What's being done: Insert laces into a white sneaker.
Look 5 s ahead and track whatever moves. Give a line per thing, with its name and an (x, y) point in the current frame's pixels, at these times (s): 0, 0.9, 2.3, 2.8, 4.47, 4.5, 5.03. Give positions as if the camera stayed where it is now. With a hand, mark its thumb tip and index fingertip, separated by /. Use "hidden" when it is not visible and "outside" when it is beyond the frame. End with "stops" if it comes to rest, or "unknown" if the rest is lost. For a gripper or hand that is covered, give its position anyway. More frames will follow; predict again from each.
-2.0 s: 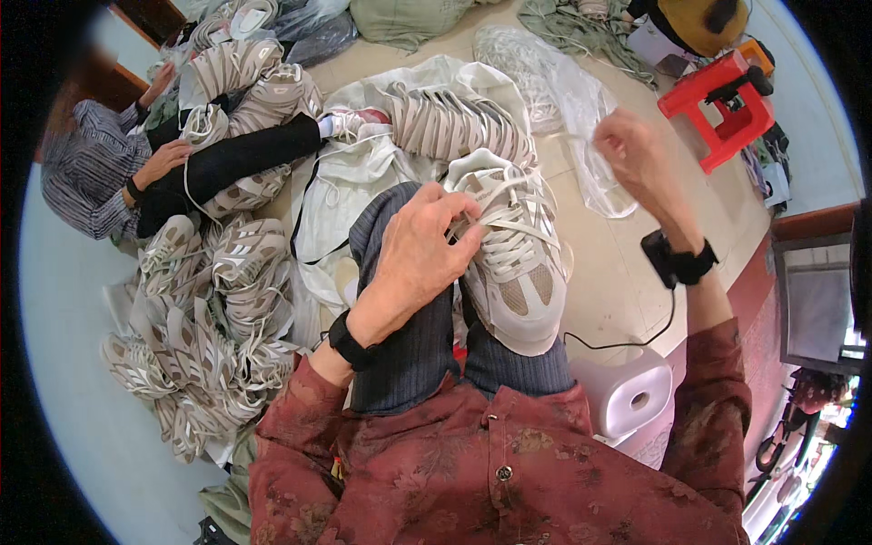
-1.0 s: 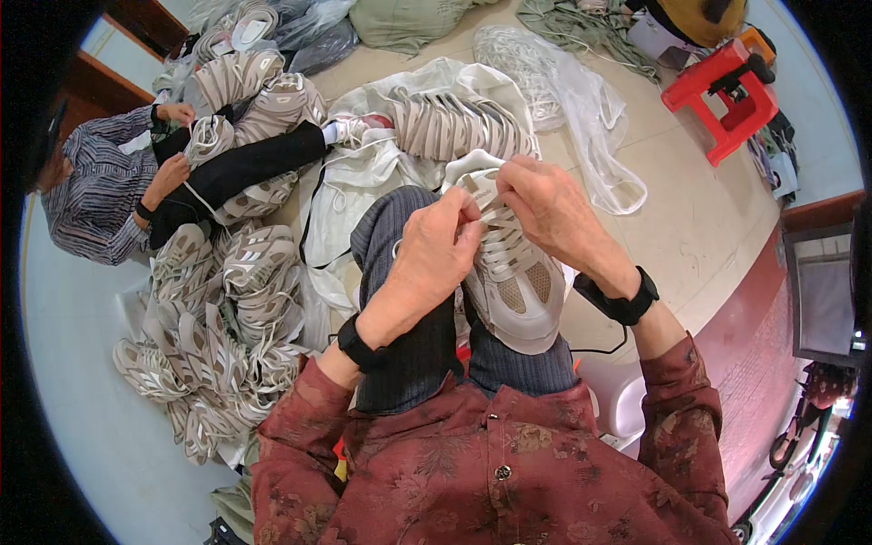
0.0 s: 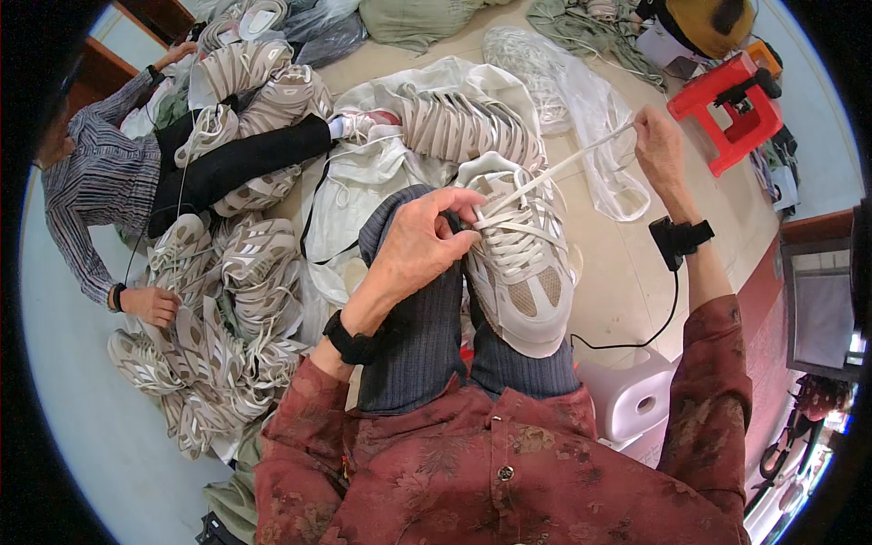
left hand: (469, 237)/(477, 206) (507, 202)/(510, 194) (434, 195)/(434, 191) (439, 206)/(440, 202) (223, 255)/(226, 255) (222, 255)/(224, 255) (176, 233)/(179, 231)
right hand: (639, 123)/(639, 124) (542, 206)/(539, 208) (520, 228)/(526, 225) (514, 209)/(531, 218) (531, 207)/(525, 200) (532, 206)/(526, 198) (550, 211)/(541, 207)

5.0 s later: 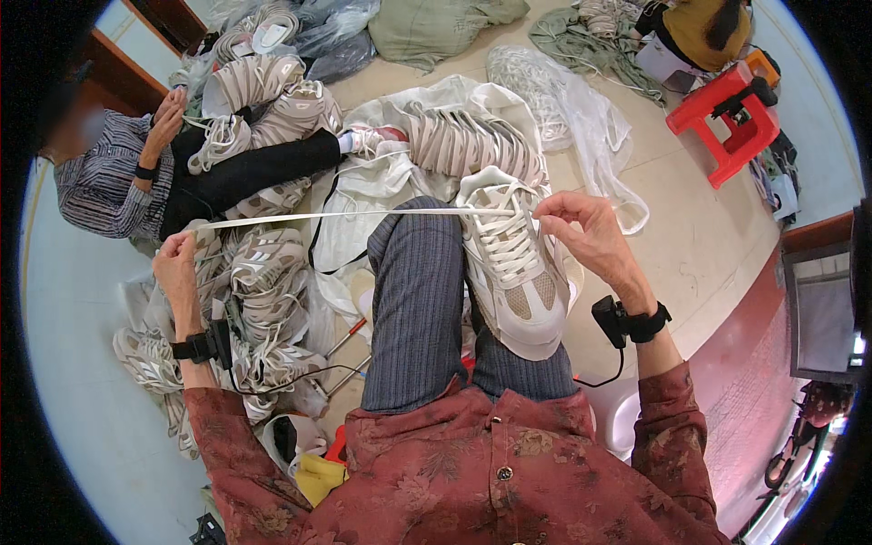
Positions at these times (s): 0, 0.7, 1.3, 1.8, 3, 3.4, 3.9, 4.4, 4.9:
left hand: (190, 234)/(192, 233) (163, 184)/(169, 174) (152, 186)/(162, 163) (114, 344)/(117, 267) (446, 272)/(458, 270) (444, 239)/(452, 247) (446, 224)/(452, 234) (458, 229)/(456, 237) (460, 228)/(453, 231)
right hand: (546, 221)/(538, 217) (526, 223)/(509, 201) (503, 223)/(495, 212) (669, 177)/(652, 160) (543, 210)/(538, 211) (540, 208)/(540, 213) (537, 198)/(544, 199) (532, 189)/(538, 189) (486, 212)/(488, 207)

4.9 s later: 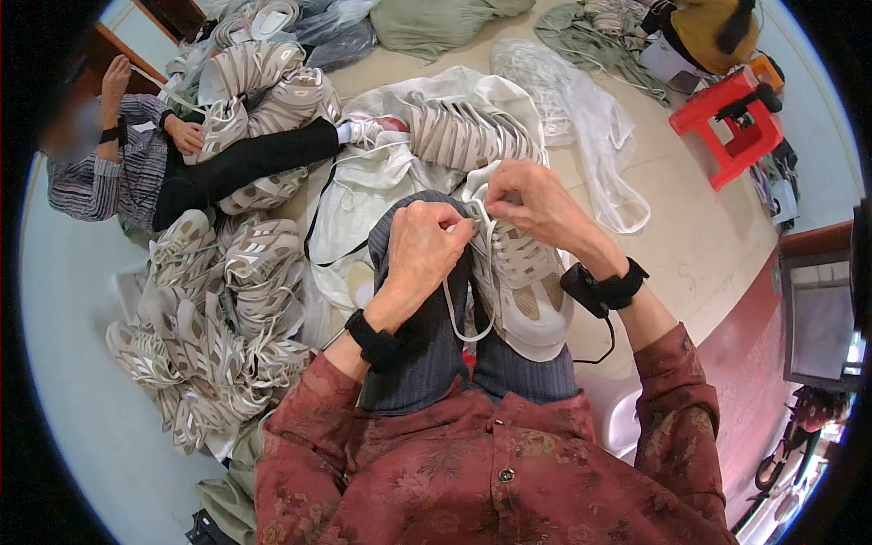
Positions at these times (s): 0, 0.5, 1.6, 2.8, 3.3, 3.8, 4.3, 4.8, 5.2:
left hand: (466, 224)/(458, 227) (475, 216)/(472, 226) (467, 212)/(472, 208) (488, 226)/(484, 213) (473, 200)/(478, 203) (462, 209)/(471, 223) (456, 230)/(453, 246) stops
right hand: (494, 208)/(495, 203) (498, 220)/(495, 212) (495, 217)/(496, 214) (540, 193)/(530, 180) (537, 194)/(526, 179) (536, 188)/(521, 174) (538, 178)/(530, 177) (524, 195)/(518, 188) (546, 163)/(542, 161)

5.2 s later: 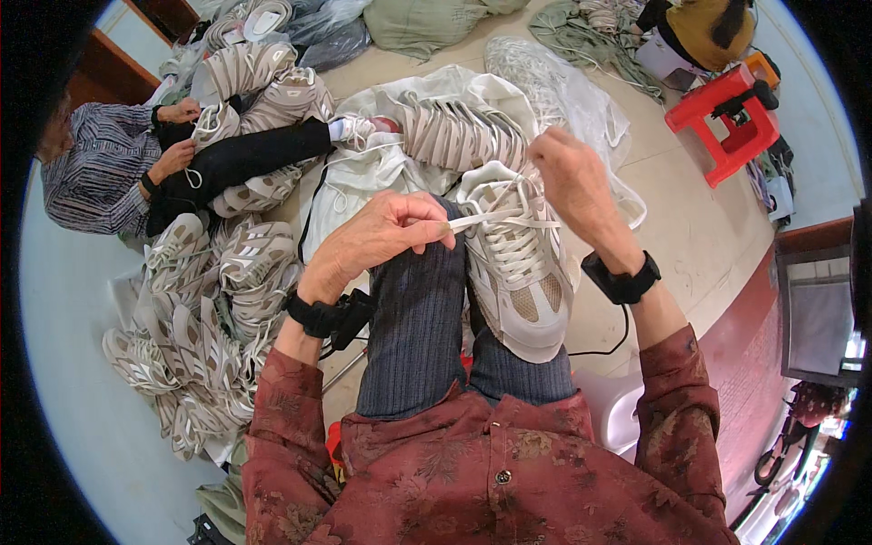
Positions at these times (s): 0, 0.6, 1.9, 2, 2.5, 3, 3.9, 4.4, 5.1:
left hand: (448, 231)/(446, 244) (479, 227)/(473, 228) (482, 225)/(487, 202) (484, 223)/(489, 202) (482, 227)/(487, 207) (475, 214)/(479, 208) (506, 255)/(486, 255) (455, 209)/(454, 225) (344, 230)/(346, 241)
right hand: (542, 164)/(538, 161) (591, 148)/(588, 147) (527, 194)/(530, 195) (518, 195)/(525, 196) (515, 200)/(519, 188) (548, 214)/(544, 207) (531, 228)/(526, 223) (531, 209)/(532, 208) (527, 201)/(524, 201)

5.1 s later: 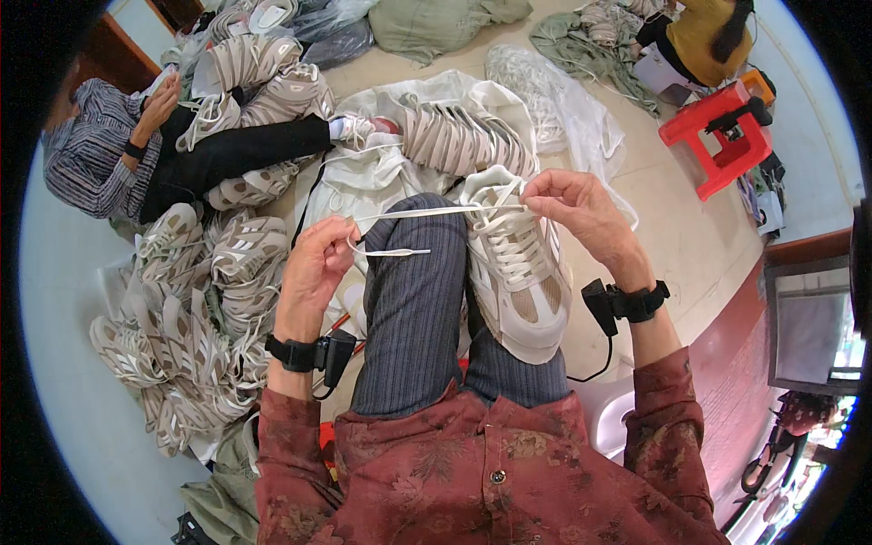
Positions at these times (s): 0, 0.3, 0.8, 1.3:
left hand: (346, 224)/(348, 236) (345, 243)/(345, 255) (324, 253)/(327, 259) (428, 245)/(435, 228)

